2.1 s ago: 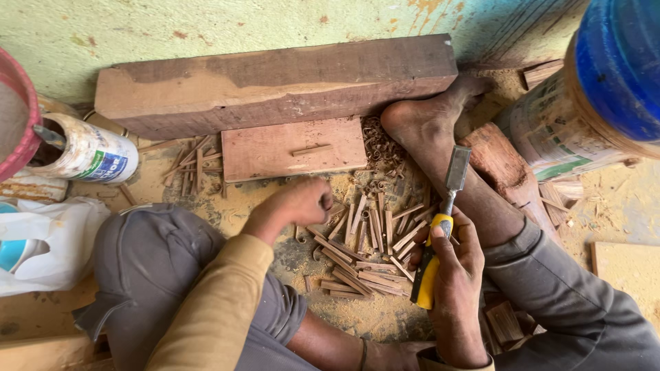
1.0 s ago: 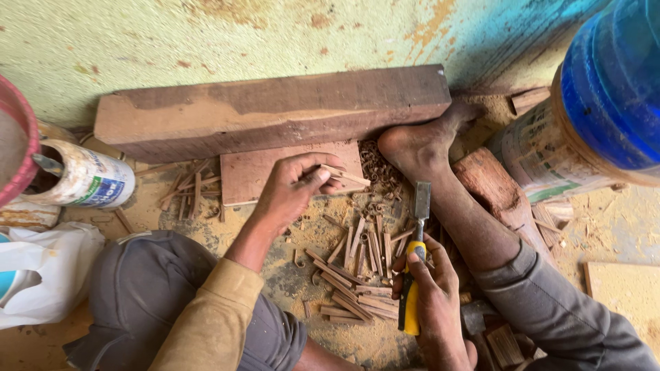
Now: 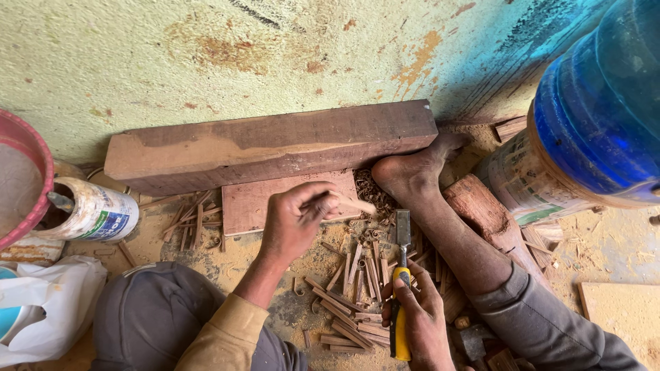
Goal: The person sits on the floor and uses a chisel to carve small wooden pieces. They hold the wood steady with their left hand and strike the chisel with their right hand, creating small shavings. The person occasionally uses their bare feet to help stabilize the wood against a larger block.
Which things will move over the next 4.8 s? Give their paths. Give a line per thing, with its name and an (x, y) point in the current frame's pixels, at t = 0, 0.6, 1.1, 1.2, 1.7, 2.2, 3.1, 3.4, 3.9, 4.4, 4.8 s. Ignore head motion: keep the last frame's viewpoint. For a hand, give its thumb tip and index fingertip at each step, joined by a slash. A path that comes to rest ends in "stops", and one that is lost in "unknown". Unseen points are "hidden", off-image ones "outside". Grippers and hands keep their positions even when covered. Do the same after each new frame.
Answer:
yellow and black handled chisel: (401, 278) (400, 278) (400, 278) (399, 276) (387, 277) (363, 270) (319, 260) (310, 247) (314, 241) (317, 234) (322, 234)
small thin wooden stick: (353, 203) (333, 193) (334, 184) (314, 181) (302, 186) (310, 190) (310, 188) (310, 185) (307, 182) stops
left hand: (331, 199)/(336, 190) (321, 189)/(320, 186) (315, 188)/(312, 174) (304, 194)/(301, 183) (303, 195)/(300, 195) (317, 215)/(284, 187) (309, 214)/(274, 180) (302, 209)/(273, 178) (311, 197)/(271, 177) (312, 204)/(274, 180) (317, 201)/(271, 182)
right hand: (397, 276)/(399, 263) (395, 275)/(397, 262) (395, 276)/(397, 264) (394, 275)/(399, 261) (382, 276)/(386, 262) (360, 286)/(365, 253) (315, 266)/(329, 241) (304, 251)/(320, 226) (308, 246)/(320, 231) (311, 244)/(311, 237) (315, 242)/(317, 235)

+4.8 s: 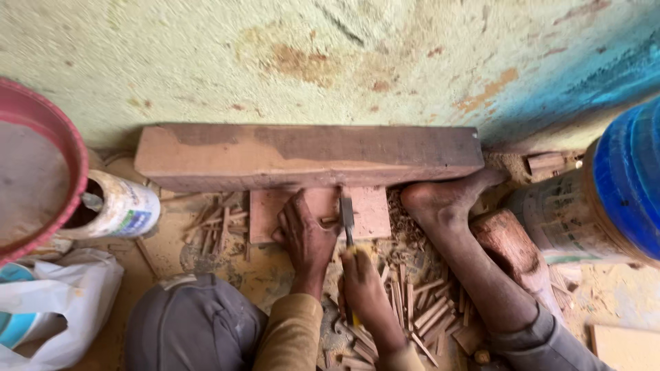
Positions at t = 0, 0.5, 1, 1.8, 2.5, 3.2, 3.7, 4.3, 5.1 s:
yellow and black handled chisel: (351, 254) (360, 267) (362, 285) (379, 275) (375, 285) (351, 280) (347, 269) (351, 271) (345, 247)
left hand: (350, 219)/(302, 193) (351, 227)/(300, 190) (342, 229)/(306, 190) (346, 224)/(337, 196) (351, 229)/(320, 198) (344, 226)/(314, 192) (341, 216)/(307, 188) (339, 229)/(307, 187) (328, 217)/(302, 179)
right hand: (344, 263)/(344, 253) (356, 268)/(348, 272) (366, 306)/(370, 273) (382, 287)/(389, 262) (378, 301)/(381, 269) (356, 292)/(360, 263) (349, 282)/(356, 256) (353, 277)/(358, 253) (347, 253)/(351, 229)

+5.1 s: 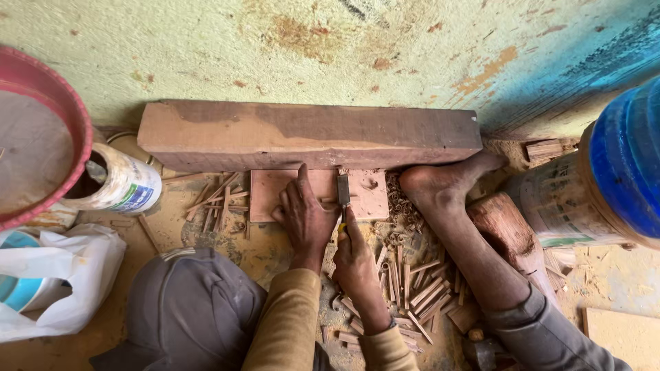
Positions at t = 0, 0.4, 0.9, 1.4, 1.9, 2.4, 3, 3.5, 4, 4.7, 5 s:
yellow and black handled chisel: (343, 229) (349, 241) (389, 265) (372, 271) (360, 265) (354, 248) (352, 225) (380, 235) (392, 266) stops
small thin wooden stick: (341, 173) (344, 185) (340, 191) (344, 189) (346, 187) (343, 187) (346, 185) (347, 192) (340, 189) (335, 196) (334, 197)
left hand: (327, 200)/(301, 163) (348, 200)/(300, 169) (342, 204)/(334, 185) (354, 212)/(319, 178) (342, 214)/(313, 170) (344, 204)/(311, 173) (347, 205)/(315, 172) (355, 216)/(324, 178) (347, 206)/(332, 199) (330, 184)/(331, 174) (332, 182)/(326, 178)
right hand: (344, 234)/(350, 211) (349, 243)/(355, 218) (390, 264)/(398, 239) (372, 279)/(377, 250) (359, 271)/(366, 243) (353, 253)/(355, 229) (351, 227)/(358, 205) (387, 233)/(382, 208) (383, 278)/(391, 253) (383, 276)/(392, 249) (383, 274)/(393, 248)

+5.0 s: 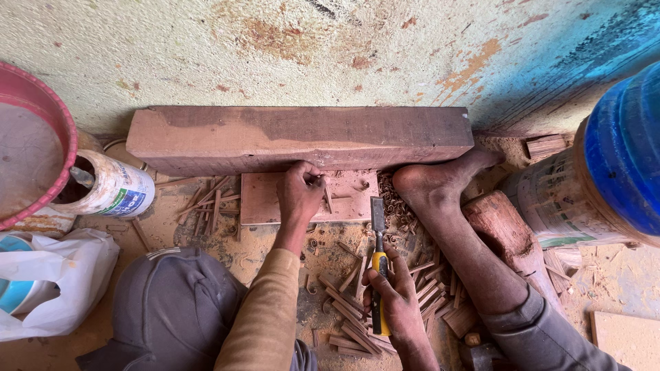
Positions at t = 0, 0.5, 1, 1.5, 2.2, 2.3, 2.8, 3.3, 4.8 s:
yellow and black handled chisel: (379, 260) (367, 257) (346, 266) (341, 260) (339, 251) (338, 248) (335, 249) (338, 237) (351, 261)
small thin wooden stick: (327, 195) (328, 190) (329, 187) (332, 187) (331, 184) (331, 182) (328, 184) stops
left hand: (324, 180)/(319, 176) (324, 211)/(312, 194) (327, 209)/(307, 175) (329, 211)/(299, 170) (327, 212)/(291, 174) (336, 204)/(291, 174) (333, 203)/(288, 173) (337, 211)/(288, 175) (337, 210)/(308, 187)
right hand: (371, 272)/(384, 246) (366, 270)/(373, 238) (346, 283)/(354, 256) (343, 271)/(353, 247) (338, 262)/(348, 238) (336, 255)/(346, 233) (337, 256)/(343, 237) (337, 241)/(342, 220) (354, 270)/(359, 244)

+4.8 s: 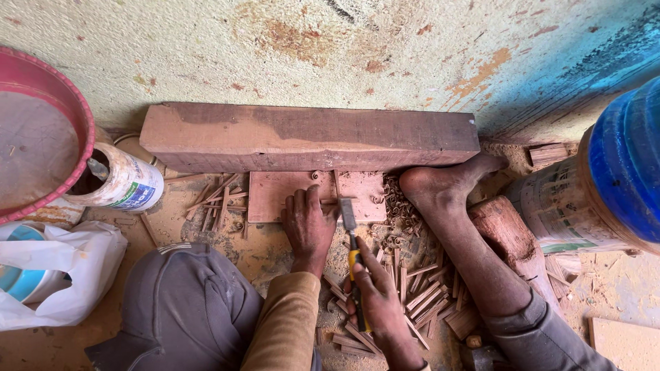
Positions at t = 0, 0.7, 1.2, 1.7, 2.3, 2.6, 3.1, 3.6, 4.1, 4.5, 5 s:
yellow and black handled chisel: (355, 260) (344, 238) (348, 235) (360, 253) (355, 266) (350, 257) (367, 229) (406, 270) (392, 270) (365, 266) (355, 264)
left hand: (341, 209)/(313, 186) (339, 200)/(305, 174) (342, 209)/(305, 174) (342, 209)/(301, 172) (337, 209)/(305, 171) (338, 207)/(304, 171) (339, 207)/(314, 174) (322, 171)/(321, 167) (324, 177)/(323, 169) (343, 219)/(317, 184) (333, 208)/(310, 178)
right hand: (358, 269)/(363, 243) (343, 241)/(347, 220) (348, 238)/(351, 217) (364, 254)/(368, 235) (353, 272)/(362, 247) (351, 262)/(357, 237) (370, 233)/(371, 207) (405, 274)/(415, 249) (391, 274)/(398, 250) (361, 286)/(369, 255) (355, 277)/(359, 248)

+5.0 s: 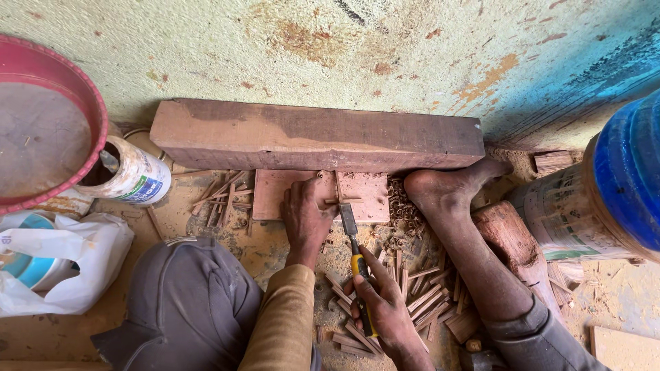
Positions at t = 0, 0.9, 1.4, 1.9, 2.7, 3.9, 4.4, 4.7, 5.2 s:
yellow and black handled chisel: (358, 265) (353, 249) (346, 229) (361, 228) (379, 271) (347, 238) (387, 256) (383, 260) (368, 265)
left hand: (337, 208)/(316, 178) (348, 203)/(309, 170) (342, 205)/(307, 171) (340, 205)/(312, 173) (341, 212)/(342, 197) (344, 200)/(309, 167) (334, 196)/(331, 184) (330, 213)/(337, 193) (348, 208)/(340, 191)
right hand: (357, 277)/(362, 249) (353, 260)/(361, 235) (346, 239)/(351, 214) (362, 232)/(366, 209) (375, 276)/(384, 249) (347, 240)/(353, 215) (389, 259)/(397, 236) (382, 265)/(394, 235) (367, 270)/(374, 242)

